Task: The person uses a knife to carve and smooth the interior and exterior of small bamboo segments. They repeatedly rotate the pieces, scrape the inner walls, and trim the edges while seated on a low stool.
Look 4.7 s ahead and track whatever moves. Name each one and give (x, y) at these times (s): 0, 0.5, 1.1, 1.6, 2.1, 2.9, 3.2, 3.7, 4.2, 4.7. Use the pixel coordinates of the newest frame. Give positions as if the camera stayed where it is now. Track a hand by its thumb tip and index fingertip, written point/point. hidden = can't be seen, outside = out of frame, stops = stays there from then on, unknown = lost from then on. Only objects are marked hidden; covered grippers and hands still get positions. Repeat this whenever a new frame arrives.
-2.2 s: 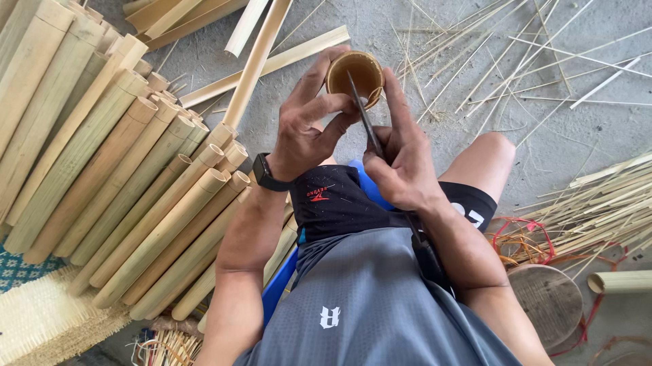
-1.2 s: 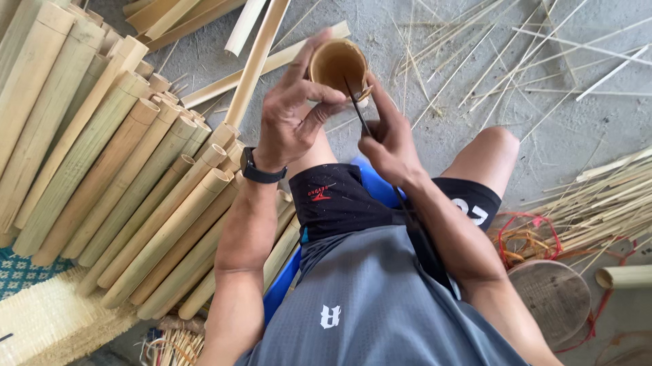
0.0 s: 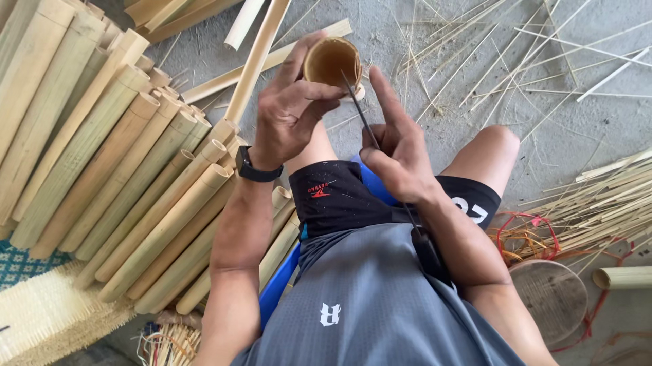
long knife with black handle: (380, 155) (375, 155) (377, 141) (374, 158) (372, 159) (390, 158) (378, 161) (377, 160) (391, 175) (386, 153)
bamboo segment: (332, 67) (346, 76) (354, 72) (350, 85) (346, 88) (361, 95) (357, 95) (356, 91) (359, 102) (355, 82)
left hand: (344, 103)/(337, 91) (355, 110)/(350, 96) (356, 110)/(349, 100) (357, 121)/(351, 105) (360, 120)/(350, 107) (364, 126)/(356, 115) (362, 127)/(355, 114) (360, 121)/(354, 108) (366, 130)/(357, 119) (362, 115)/(354, 103)
right hand: (370, 155)/(379, 71) (371, 158)/(391, 66) (369, 142)/(376, 77) (371, 163)/(392, 74) (366, 163)/(387, 76) (379, 165)/(397, 82) (375, 166)/(397, 80) (373, 162)/(399, 77) (378, 169)/(396, 78) (378, 158)/(397, 76)

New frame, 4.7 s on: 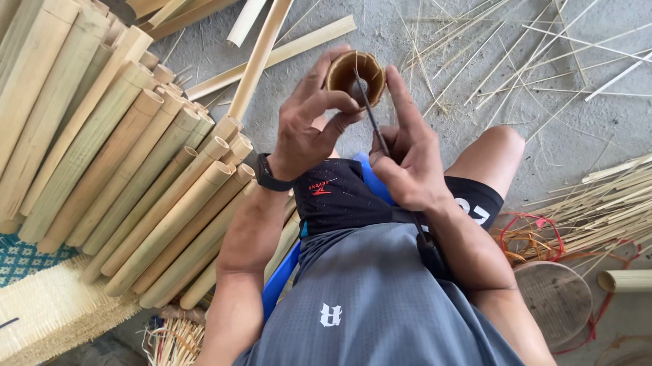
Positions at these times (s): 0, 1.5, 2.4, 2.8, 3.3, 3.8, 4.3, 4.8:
bamboo segment: (356, 81) (363, 87) (365, 86) (362, 79) (357, 78) (359, 79) (360, 82) (356, 63)
left hand: (363, 115)/(355, 103) (369, 120)/(360, 106) (372, 116)/(364, 106) (368, 115)/(358, 103) (364, 114)/(355, 101) (366, 115)/(358, 101) (364, 118)/(359, 107) (370, 105)/(360, 90)
right hand: (379, 160)/(399, 75) (377, 160)/(405, 74) (378, 159)/(409, 75) (371, 145)/(392, 57) (378, 159)/(403, 69) (376, 161)/(402, 72) (378, 170)/(408, 74) (370, 138)/(384, 63)

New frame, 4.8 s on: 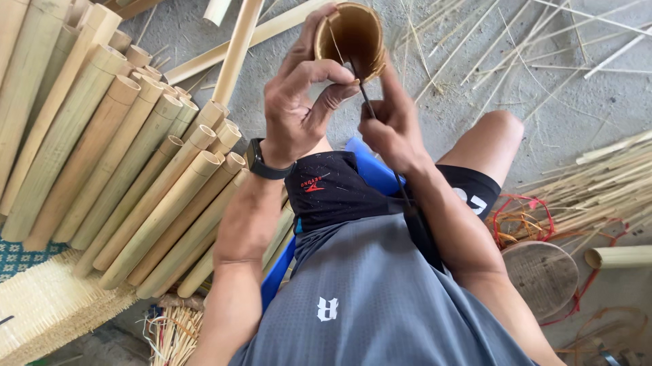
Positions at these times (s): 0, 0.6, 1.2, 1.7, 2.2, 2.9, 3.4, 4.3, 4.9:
long knife with black handle: (381, 137) (389, 156) (464, 135) (369, 87) (383, 142) (366, 150) (368, 127) (369, 153) (366, 131)
bamboo segment: (348, 43) (373, 44) (263, 104) (302, 143) (322, 82) (319, 78) (316, 72) (337, 94) (335, 85)
long split bamboo half: hidden hidden (451, 37) (348, 27) (166, 9) stops
left hand: (365, 90)/(353, 74) (368, 89)/(340, 80) (278, 151)/(265, 139) (314, 187)/(312, 180) (346, 102)/(331, 88) (343, 101)/(329, 91) (341, 101)/(330, 87) (353, 114)/(348, 98) (343, 110)/(336, 96)
right hand: (366, 125)/(380, 41) (352, 90)/(353, 91) (464, 68)/(469, 81) outside (369, 151)/(368, 70) (357, 152)/(357, 78) (358, 128)/(354, 67) (362, 155)/(367, 73) (362, 140)/(364, 60)

